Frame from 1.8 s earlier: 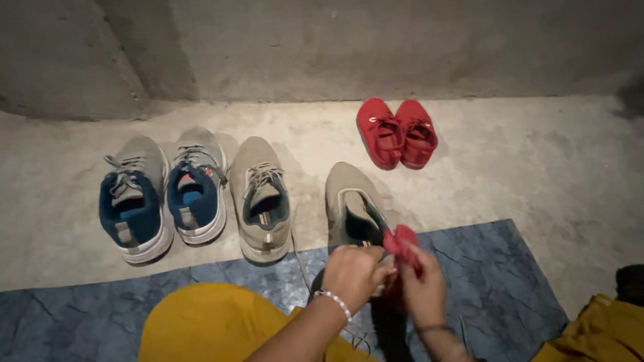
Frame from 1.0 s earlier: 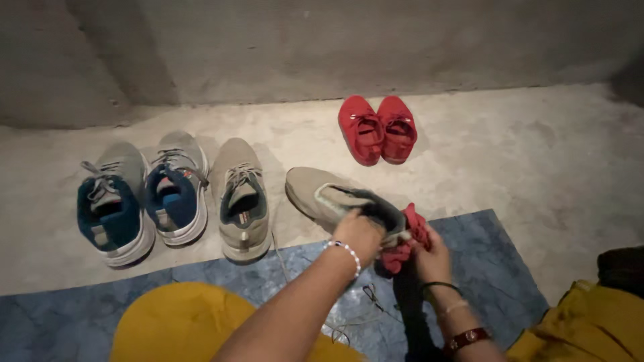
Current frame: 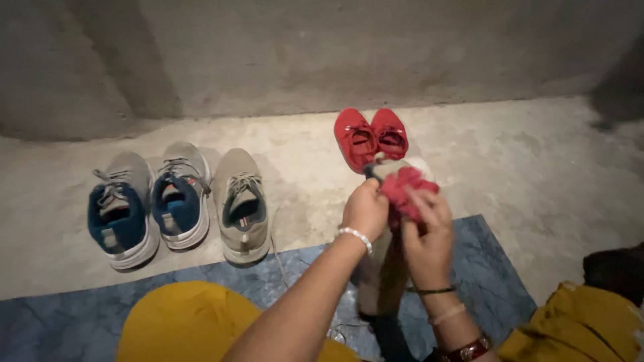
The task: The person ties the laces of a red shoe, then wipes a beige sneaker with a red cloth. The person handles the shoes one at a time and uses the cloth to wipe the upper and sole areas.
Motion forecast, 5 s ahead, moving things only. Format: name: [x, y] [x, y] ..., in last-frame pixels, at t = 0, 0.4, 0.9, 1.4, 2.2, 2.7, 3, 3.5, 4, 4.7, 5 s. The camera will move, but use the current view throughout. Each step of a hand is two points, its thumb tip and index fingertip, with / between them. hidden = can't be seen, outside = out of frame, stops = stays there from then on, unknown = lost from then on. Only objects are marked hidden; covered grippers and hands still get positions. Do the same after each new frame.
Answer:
unlaced beige sneaker: [387, 229] [379, 202] [385, 226] [372, 203] [390, 231] [391, 230] [390, 232] [364, 207] [358, 200] [343, 238] [329, 247]
red cloth: [406, 192] [390, 226] [402, 216] [393, 231] [410, 175] [431, 191] [434, 198] [393, 213] [376, 244] [440, 231] [382, 270]
left hand: [385, 190]/[382, 191] [369, 193]/[365, 198] [386, 203]/[383, 200] [375, 187]/[372, 181] [406, 213]/[406, 198] [380, 230]/[378, 201] [380, 232]/[381, 205] [368, 199]/[368, 185] [353, 193]/[354, 186] [365, 262]/[369, 244] [374, 311]/[361, 277]
right hand: [409, 221]/[409, 195] [397, 247]/[393, 228] [420, 236]/[412, 208] [402, 247]/[396, 226] [435, 200]/[413, 174] [452, 198]/[423, 178] [440, 208]/[416, 192] [408, 236]/[409, 213] [388, 256]/[386, 238] [452, 243]/[454, 224] [393, 285]/[391, 267]

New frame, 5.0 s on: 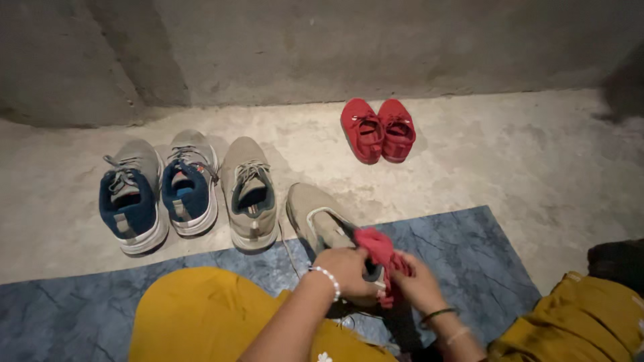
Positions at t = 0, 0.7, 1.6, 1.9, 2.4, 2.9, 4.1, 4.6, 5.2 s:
unlaced beige sneaker: [330, 233] [341, 236] [359, 225] [351, 220] [357, 248] [358, 248] [358, 233] [362, 231] [347, 241]
red cloth: [382, 256] [379, 245] [389, 245] [380, 247] [411, 189] [395, 198] [404, 223] [393, 231] [381, 206]
left hand: [374, 295]/[362, 263] [362, 278]/[365, 271] [355, 272]/[337, 259] [364, 244]/[344, 227] [375, 276]/[380, 258] [379, 282]/[381, 263] [360, 250]/[355, 241] [366, 250]/[355, 242] [361, 263]/[368, 259]
right hand: [393, 271]/[391, 254] [380, 255]/[376, 251] [392, 246]/[390, 246] [386, 248]/[381, 247] [428, 208]/[421, 191] [408, 215]/[397, 205] [406, 234]/[411, 224] [400, 242]/[403, 232] [400, 224]/[384, 210]

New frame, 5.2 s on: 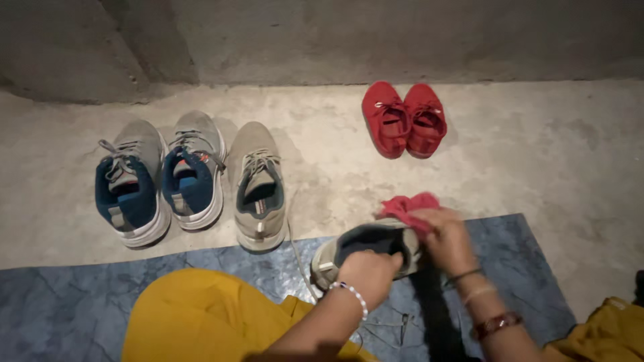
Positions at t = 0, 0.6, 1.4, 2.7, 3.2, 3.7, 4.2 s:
unlaced beige sneaker: [370, 247] [381, 242] [391, 230] [351, 191] [367, 203] [367, 203] [352, 197]
red cloth: [411, 210] [425, 241] [462, 196] [401, 203] [403, 147] [366, 142] [387, 239]
left hand: [385, 273]/[392, 269] [399, 273]/[389, 262] [371, 251]/[371, 234] [347, 231]/[342, 200] [350, 243]/[350, 220] [350, 243]/[351, 224] [342, 233]/[342, 213]
right hand: [432, 232]/[414, 216] [445, 245]/[437, 233] [471, 195]/[463, 174] [400, 190]/[392, 188] [405, 180]/[395, 159] [392, 174]/[381, 167] [387, 214]/[375, 217]

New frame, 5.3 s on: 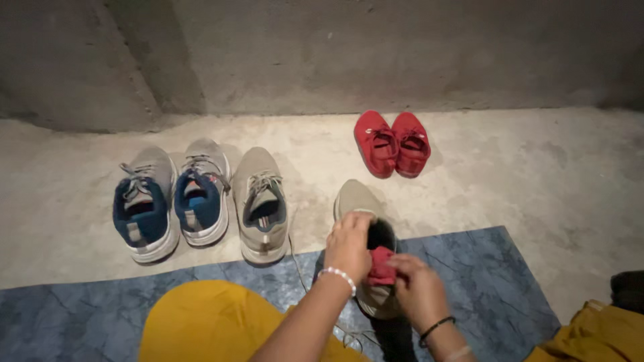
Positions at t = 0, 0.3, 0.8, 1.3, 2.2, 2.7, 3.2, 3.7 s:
unlaced beige sneaker: [368, 233] [372, 232] [366, 232] [363, 237] [344, 230] [338, 221] [350, 222] [353, 215]
red cloth: [381, 265] [369, 259] hidden hidden hidden [381, 255] [397, 261] [413, 266]
left hand: [365, 245]/[372, 218] [367, 229]/[366, 218] [363, 234]/[362, 227] [341, 229]/[359, 232] [328, 217]/[360, 231] [325, 217]/[354, 222] [330, 219]/[351, 216] [348, 226]/[333, 194]
right hand: [400, 275]/[388, 262] [383, 265]/[377, 253] [372, 230]/[363, 229] [387, 234]/[374, 229] [371, 250]/[361, 234] [374, 250]/[369, 246] [382, 247]/[375, 234] [426, 265]/[416, 253]

